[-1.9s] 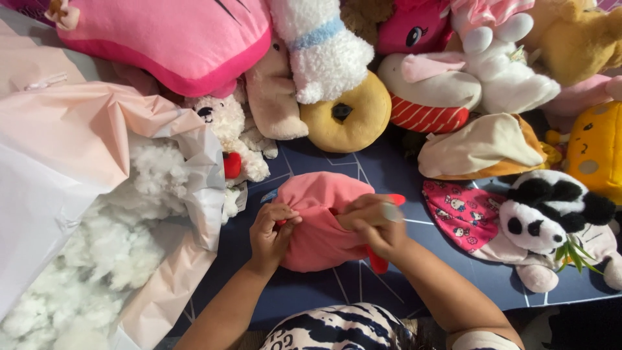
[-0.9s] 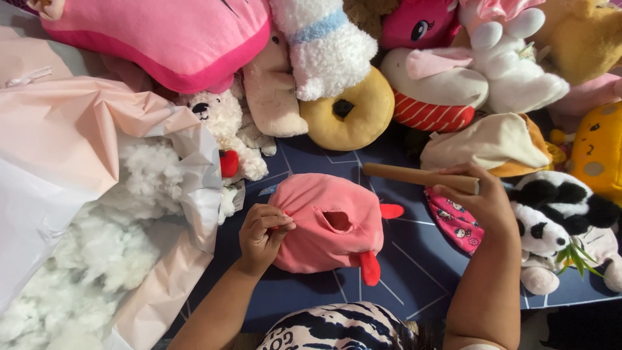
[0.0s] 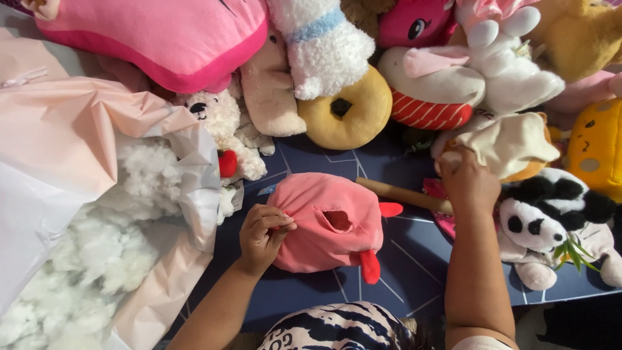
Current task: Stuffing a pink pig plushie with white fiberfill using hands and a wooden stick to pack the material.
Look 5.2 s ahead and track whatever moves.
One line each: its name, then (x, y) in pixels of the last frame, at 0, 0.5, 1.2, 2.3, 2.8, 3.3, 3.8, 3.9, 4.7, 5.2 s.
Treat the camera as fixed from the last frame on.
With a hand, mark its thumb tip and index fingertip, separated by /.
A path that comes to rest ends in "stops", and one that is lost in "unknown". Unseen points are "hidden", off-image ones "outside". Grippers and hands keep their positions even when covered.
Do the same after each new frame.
pink pig plushie: (324, 222) (325, 223) (324, 224) (325, 224) (312, 222) (309, 222) (314, 218) (313, 219) (337, 197) (337, 198)
white fiberfill clump: hidden hidden hidden hidden hidden hidden (112, 217) (111, 218) (251, 208) (251, 237)
left hand: (297, 224)/(294, 221) (296, 223)/(293, 221) (296, 223)/(292, 221) (295, 224)/(290, 219) (202, 220)/(195, 213) (149, 226)/(79, 214) (131, 227)/(102, 221) (128, 230)/(105, 221) (273, 235)/(259, 212) (282, 277)/(244, 236)
right hand: (440, 162)/(460, 154) (401, 151)/(442, 133) (404, 138)/(434, 134) (400, 157)/(398, 166) (315, 247)/(313, 236) (321, 243)/(318, 229) (324, 257)/(319, 229) (323, 255)/(320, 228) (356, 205)/(366, 187) (354, 226)/(361, 179)

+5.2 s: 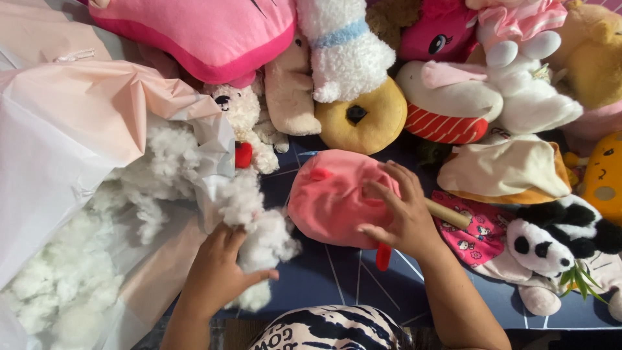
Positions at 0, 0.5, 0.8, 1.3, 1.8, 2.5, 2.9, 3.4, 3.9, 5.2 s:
pink pig plushie: (340, 198) (353, 214) (357, 242) (364, 251) (364, 251) (364, 251) (364, 251) (337, 256) (336, 256) (355, 251)
white fiberfill clump: (255, 228) (263, 212) (283, 182) (292, 175) (303, 173) (365, 162) (381, 166) (353, 174) stops
white fiberfill clump: hidden hidden hidden hidden hidden hidden hidden (167, 153) (165, 164) (404, 161)
left hand: (280, 269)/(248, 226) (264, 247)/(261, 209) (298, 206)/(295, 180) (295, 201)/(300, 173) (288, 214)/(278, 168) (344, 181)/(355, 173) (255, 214)/(257, 204) (179, 184)/(121, 168) (158, 181)/(140, 160) (302, 234)/(317, 195)
right hand: (354, 227)/(365, 183) (384, 225)/(382, 215) (378, 264)/(374, 257) (408, 235)/(399, 218) (371, 202)/(369, 171) (381, 181)/(385, 175) (442, 178)/(436, 160) (346, 241)/(325, 243) (346, 238)/(321, 249) (432, 184)/(433, 162)

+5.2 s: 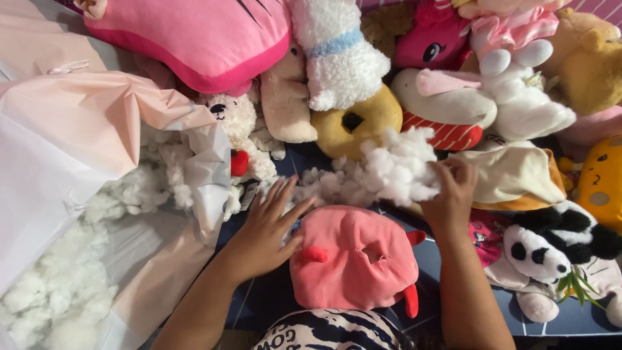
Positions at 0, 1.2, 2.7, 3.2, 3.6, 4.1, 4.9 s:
pink pig plushie: (353, 257) (353, 257) (303, 242) (289, 244) (296, 236) (290, 243) (300, 241)
white fiberfill clump: (400, 165) (395, 174) (372, 178) stops
small white fiberfill tuft: hidden hidden (395, 177) (307, 289) (302, 292) (303, 236) (305, 228)
left hand: (300, 239)/(314, 200) (301, 221)/(296, 182) (304, 217)/(303, 206) (299, 219)/(311, 214) (296, 214)/(306, 214) (296, 220)/(305, 219) (304, 234)/(300, 223)
right hand: (429, 188)/(429, 166) (387, 204)/(398, 180) (387, 174)/(382, 160) (301, 232)/(295, 234) (305, 310)/(295, 304) (307, 247)/(304, 240) (381, 201)/(369, 184)

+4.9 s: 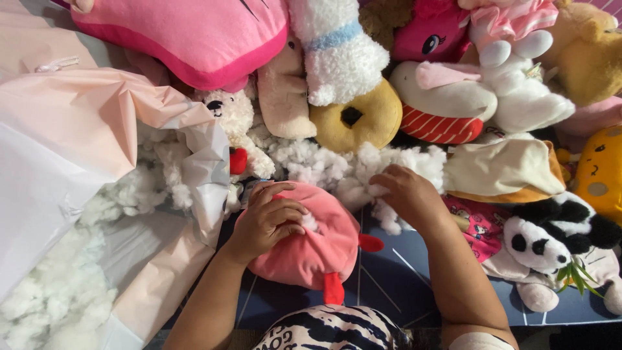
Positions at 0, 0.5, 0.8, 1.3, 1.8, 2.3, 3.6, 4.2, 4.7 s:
pink pig plushie: (305, 239) (306, 238) (298, 242) (298, 242) (304, 239) (302, 240) (296, 239) (311, 254) (315, 257)
small white fiberfill tuft: (379, 190) (394, 189) (303, 231) (303, 221) hidden hidden hidden hidden hidden
left hand: (309, 232)/(304, 221) (313, 251)/(301, 238) (303, 244)/(289, 235) (303, 248)/(292, 237) (302, 234)/(293, 233) (301, 232)/(295, 232) (314, 235)/(301, 240) (315, 245)/(316, 236) (322, 269)/(314, 249)
right hand: (384, 197)/(372, 180) (387, 192)/(394, 180) (308, 232)/(294, 221) (297, 246)/(293, 241) (357, 213)/(355, 186) (354, 201)/(349, 192) (293, 283)/(317, 262) (336, 283)/(327, 242) (323, 281)/(337, 254)

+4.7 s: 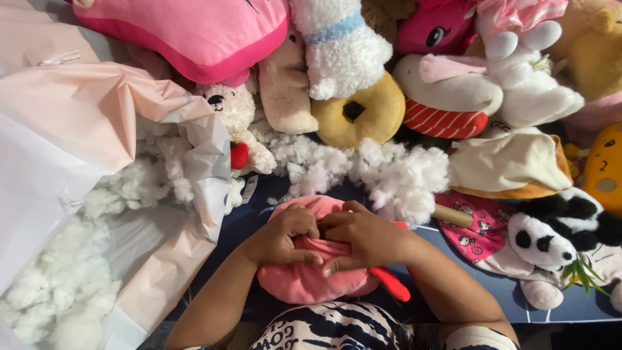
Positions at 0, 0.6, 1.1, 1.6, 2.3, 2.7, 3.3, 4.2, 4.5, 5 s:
small white fiberfill tuft: hidden hidden (413, 174) (325, 216) hidden hidden hidden hidden hidden hidden
small white fiberfill tuft: hidden hidden hidden hidden hidden hidden (308, 184) (317, 200) (306, 224) hidden
left hand: (323, 265)/(315, 244) (320, 257)/(319, 243) (321, 253)/(322, 242) (314, 253)/(312, 241) (320, 262)/(315, 251) (322, 258)/(313, 251) (317, 254)/(310, 246) (312, 250)/(303, 239) (306, 242)/(297, 233) (313, 248)/(306, 239)
right hand: (323, 277)/(338, 250) (380, 199)/(385, 149) (405, 181)/(398, 163) (324, 244)/(323, 247) (310, 245)/(303, 251) (332, 187)/(326, 183) (315, 179)/(299, 180) (317, 222)/(317, 168) (311, 244)/(300, 208) (304, 234)/(304, 234)

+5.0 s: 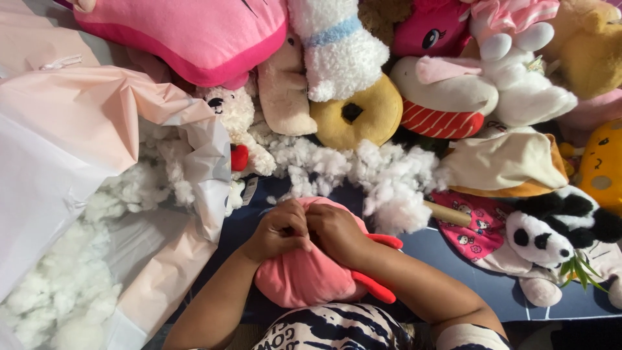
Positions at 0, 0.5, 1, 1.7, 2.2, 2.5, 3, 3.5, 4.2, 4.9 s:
pink pig plushie: (311, 257) (311, 255) (313, 253) (309, 256) (315, 246) (312, 244) (312, 246) (309, 245) (309, 243) (314, 244)
small white fiberfill tuft: hidden hidden hidden hidden (396, 204) (395, 201) (346, 213) (328, 244) (323, 231) (339, 218)
left hand: (315, 248)/(308, 239) (317, 251)/(309, 243) (299, 247)/(303, 216) (296, 222)/(301, 215) (269, 192)/(283, 200) (263, 191)/(273, 202) (265, 187)/(277, 200) (269, 190)/(281, 198) (265, 189)/(280, 197) (270, 202)/(285, 199)
right hand: (305, 234)/(305, 235) (303, 289)/(296, 255) (327, 305)/(335, 261) (317, 304)/(340, 272) (396, 226)/(399, 184) (406, 200)/(395, 184) (348, 204)/(352, 190) (340, 253)/(319, 245) (317, 280)/(324, 260) (313, 283)/(321, 224)

